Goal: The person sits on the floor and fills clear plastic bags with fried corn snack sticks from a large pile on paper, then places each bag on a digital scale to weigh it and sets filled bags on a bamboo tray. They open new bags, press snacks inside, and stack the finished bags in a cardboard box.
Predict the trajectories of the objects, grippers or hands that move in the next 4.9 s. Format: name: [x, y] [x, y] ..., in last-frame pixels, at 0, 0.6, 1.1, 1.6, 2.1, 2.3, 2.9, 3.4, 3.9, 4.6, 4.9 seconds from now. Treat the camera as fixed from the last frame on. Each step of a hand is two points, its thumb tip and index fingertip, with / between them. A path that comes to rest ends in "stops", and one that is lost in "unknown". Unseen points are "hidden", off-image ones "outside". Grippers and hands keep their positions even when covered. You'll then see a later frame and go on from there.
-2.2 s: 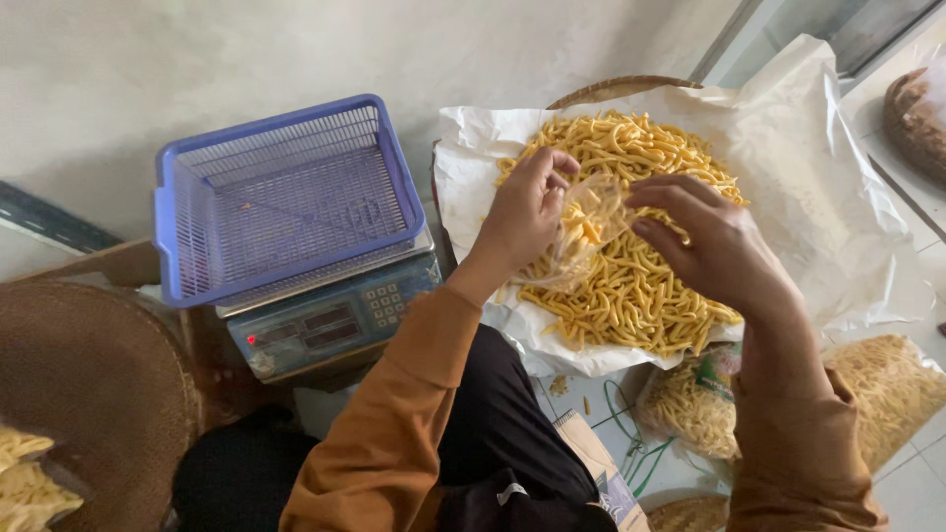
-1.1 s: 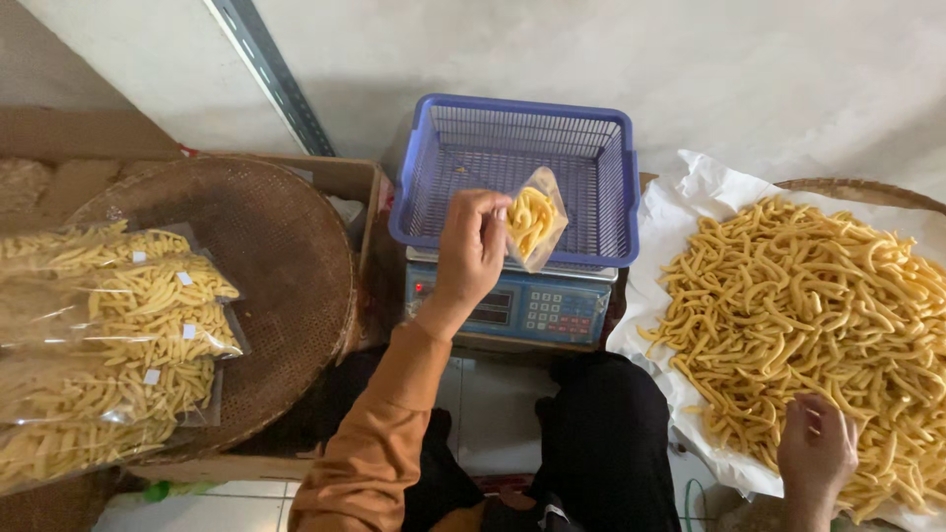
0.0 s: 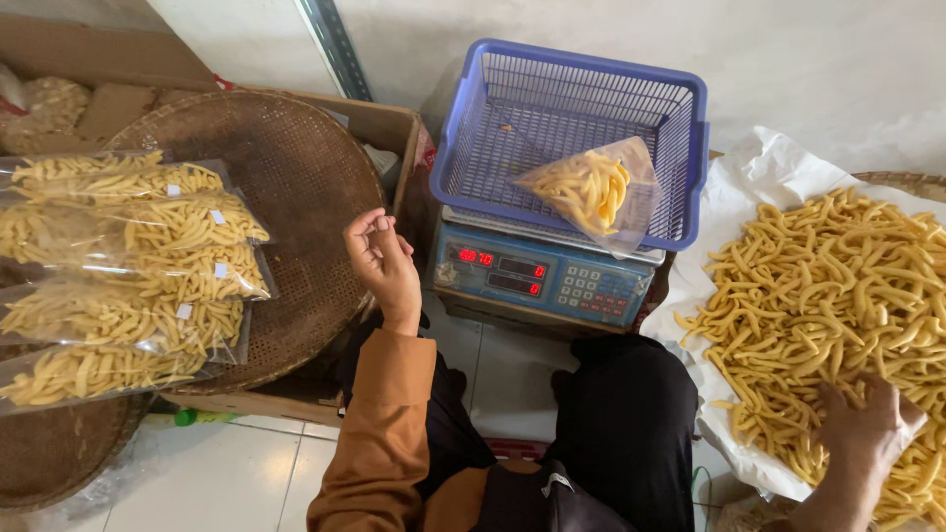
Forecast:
clear plastic snack bag: [591, 191] [591, 191] [586, 195] [578, 196] [569, 200] [568, 201] [567, 197] [567, 197] [567, 197] [567, 163] [547, 172]
few yellow snack sticks: hidden [906, 402] [838, 276] [616, 217] [597, 241] hidden hidden hidden hidden hidden hidden
left hand: [383, 221]/[381, 214] [444, 237]/[442, 226] [576, 248]/[604, 237] [550, 252]/[569, 234] [540, 247]/[549, 225] [531, 244]/[540, 228] [434, 243]/[432, 228] [378, 256]/[359, 239] [444, 268]/[452, 249] [496, 144]/[507, 137] [451, 133]/[466, 129]
right hand: [823, 389]/[866, 385] [893, 402]/[906, 395] [836, 300]/[852, 283] [615, 219]/[610, 198] [595, 219]/[582, 169] [586, 184]/[585, 121] [749, 246]/[763, 225] [795, 413]/[812, 408] [740, 374]/[757, 362] [662, 144]/[647, 135] [668, 137]/[668, 134]

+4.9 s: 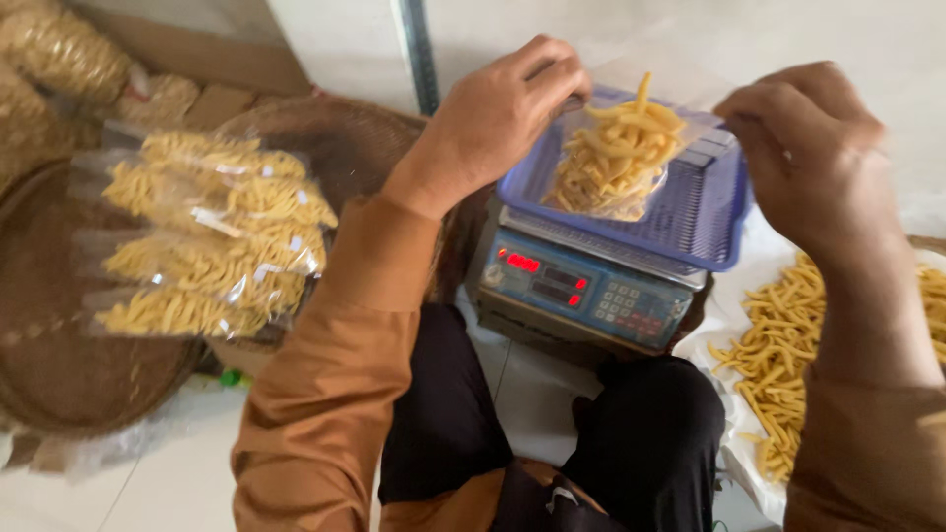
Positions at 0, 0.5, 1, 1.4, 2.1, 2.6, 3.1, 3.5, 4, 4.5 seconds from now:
clear plastic snack bag: [621, 151] [333, 218] [266, 287] [268, 289] [295, 289] [253, 298] [268, 296] [302, 320] stops
left hand: [560, 97]/[574, 93] [259, 182]/[251, 177] [201, 290]/[196, 290] [194, 288]/[186, 287] [237, 292]/[228, 295] [194, 273]/[182, 285] [202, 282]/[172, 272] [226, 300]/[189, 302] [452, 256]/[437, 245] [523, 282]/[525, 273]
right hand: [730, 116]/[731, 112] [562, 280]/[553, 260] [552, 289]/[546, 270] [555, 289]/[549, 271] [571, 291]/[567, 273] [570, 294]/[568, 276] [567, 295]/[565, 278] [705, 347]/[709, 330] outside [785, 525]/[798, 528]

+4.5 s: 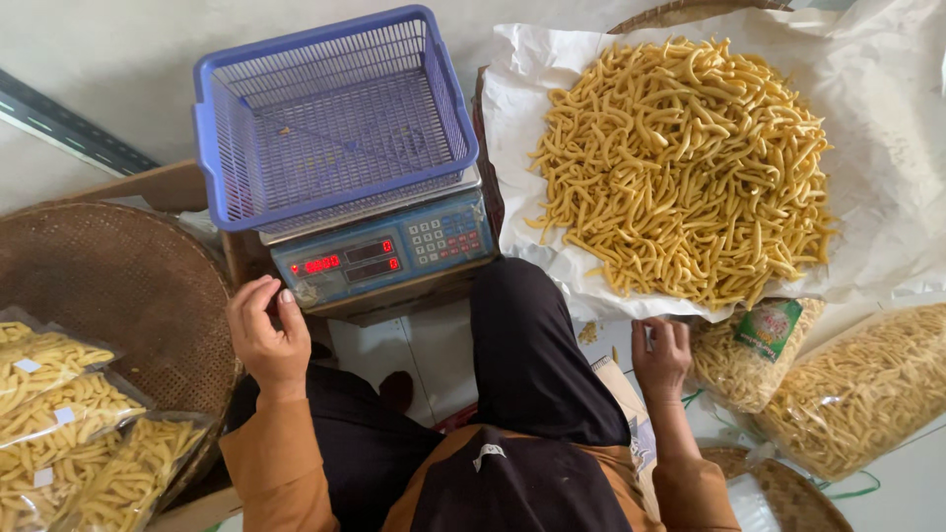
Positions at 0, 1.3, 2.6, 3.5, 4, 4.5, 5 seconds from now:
clear plastic snack bag: hidden hidden [662, 317] [694, 260] [725, 219] [702, 130] [646, 198]
left hand: [284, 291]/[276, 283] [304, 287]/[301, 280] [334, 293]/[333, 285] [668, 252]/[665, 241] [707, 234]/[667, 232] [702, 213]/[681, 221] [653, 233]/[640, 237]
right hand: [639, 322]/[647, 318] [651, 310]/[656, 308] [699, 327]/[698, 321] [735, 231]/[741, 223] [742, 199]/[766, 174] [708, 222]/[726, 216] [665, 259]/[669, 237]

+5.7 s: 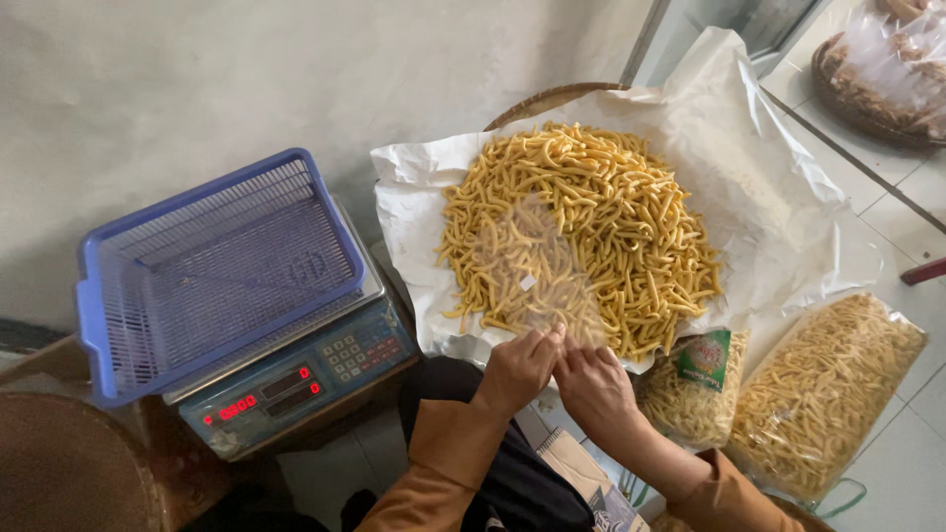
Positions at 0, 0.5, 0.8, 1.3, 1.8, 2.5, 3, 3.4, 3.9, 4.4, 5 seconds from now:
clear plastic snack bag: [535, 273] [550, 296] [509, 284] [500, 299] [516, 296] [520, 285] [522, 266] [535, 255] [537, 240] [527, 232] [529, 223]
handful of yellow snack sticks: hidden hidden hidden hidden hidden hidden hidden [652, 250] [662, 194] [623, 194] [569, 182]
left hand: [556, 341]/[561, 326] [561, 380]/[571, 367] [537, 370]/[549, 348] [507, 329]/[511, 306] [527, 326]/[531, 304] [537, 314]/[540, 294] [541, 276]/[536, 265] [556, 247]/[555, 233] [573, 214]/[569, 205] [563, 200]/[561, 187] [545, 188]/[544, 167]
right hand: [568, 378]/[560, 355] [556, 300]/[556, 271] [513, 313]/[515, 274] [661, 331]/[660, 313] [650, 283]/[704, 283] [635, 252]/[680, 249] [590, 262]/[640, 239] [637, 236]/[663, 230] [708, 157]/[719, 150] [657, 158]/[685, 156] [587, 182]/[591, 165]

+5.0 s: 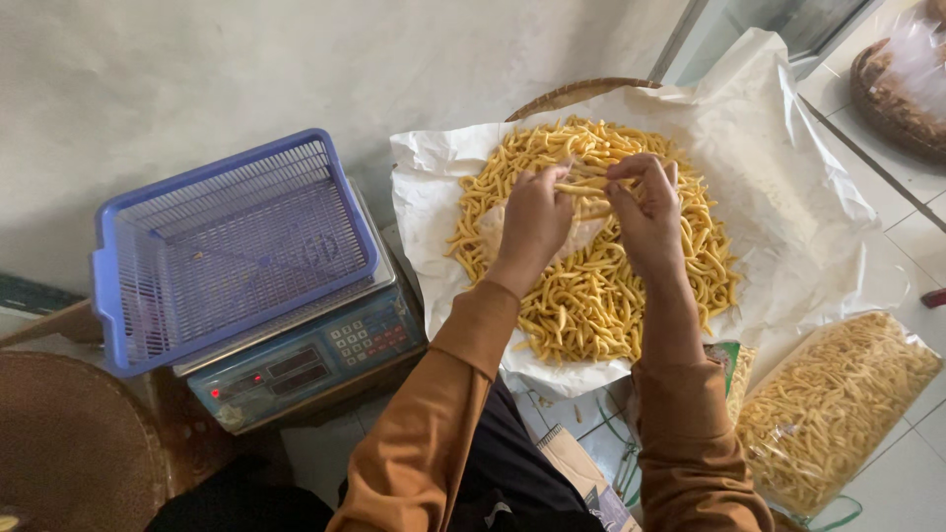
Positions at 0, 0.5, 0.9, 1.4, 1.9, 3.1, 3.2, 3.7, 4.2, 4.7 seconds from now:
clear plastic snack bag: [544, 225] [558, 220] [547, 211] [539, 210] [535, 255] [540, 255] [547, 254] [557, 251] stops
handful of yellow snack sticks: hidden hidden hidden hidden hidden [641, 253] [641, 251] [636, 184] [621, 179] [579, 202]
left hand: [564, 191]/[564, 169] [543, 188]/[543, 162] [528, 187]/[532, 166] [505, 197]/[509, 170] [514, 236]/[517, 225] [525, 243]/[532, 205] [529, 241]/[535, 204] [552, 222]/[563, 188] [557, 207]/[561, 193] [550, 201]/[547, 176]
right hand: [607, 188]/[612, 171] [583, 216]/[578, 205] [579, 218]/[567, 205] [652, 228]/[673, 198] [551, 340]/[583, 279] [650, 245]/[672, 240] [668, 232]/[694, 229] [650, 168]/[701, 144] [614, 170]/[671, 140] [596, 179]/[602, 155]

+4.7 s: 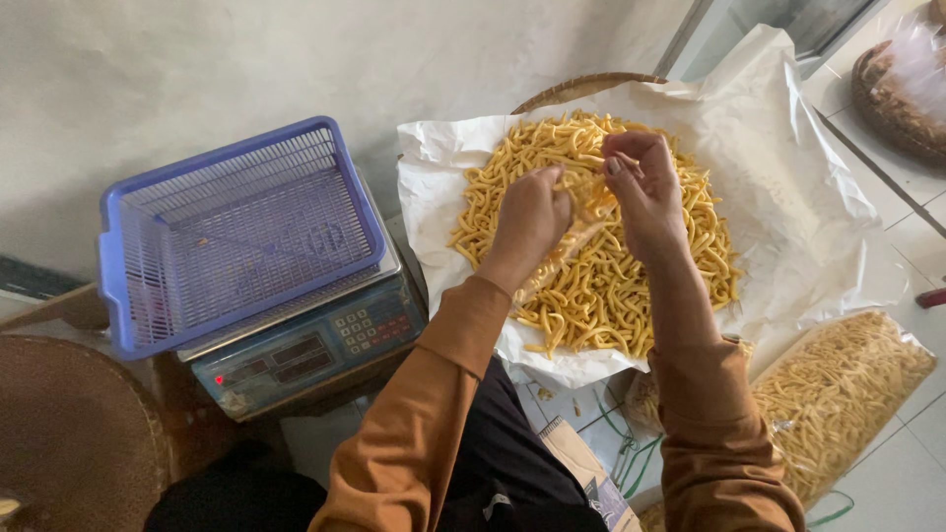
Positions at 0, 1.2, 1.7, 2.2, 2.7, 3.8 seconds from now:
clear plastic snack bag: [569, 236] [547, 231] [542, 242] [561, 245] [561, 261] [557, 243]
handful of yellow snack sticks: hidden hidden [576, 289] [663, 205] [589, 202] hidden
left hand: [562, 188]/[559, 164] [525, 206]/[528, 176] [520, 219]/[525, 186] [541, 228]/[548, 194] [554, 229]/[558, 196] [546, 222]/[555, 182]
right hand: [609, 166]/[616, 143] [537, 327]/[562, 266] [567, 306]/[568, 276] [658, 217]/[678, 186] [594, 221]/[609, 186] [592, 234]/[592, 206]

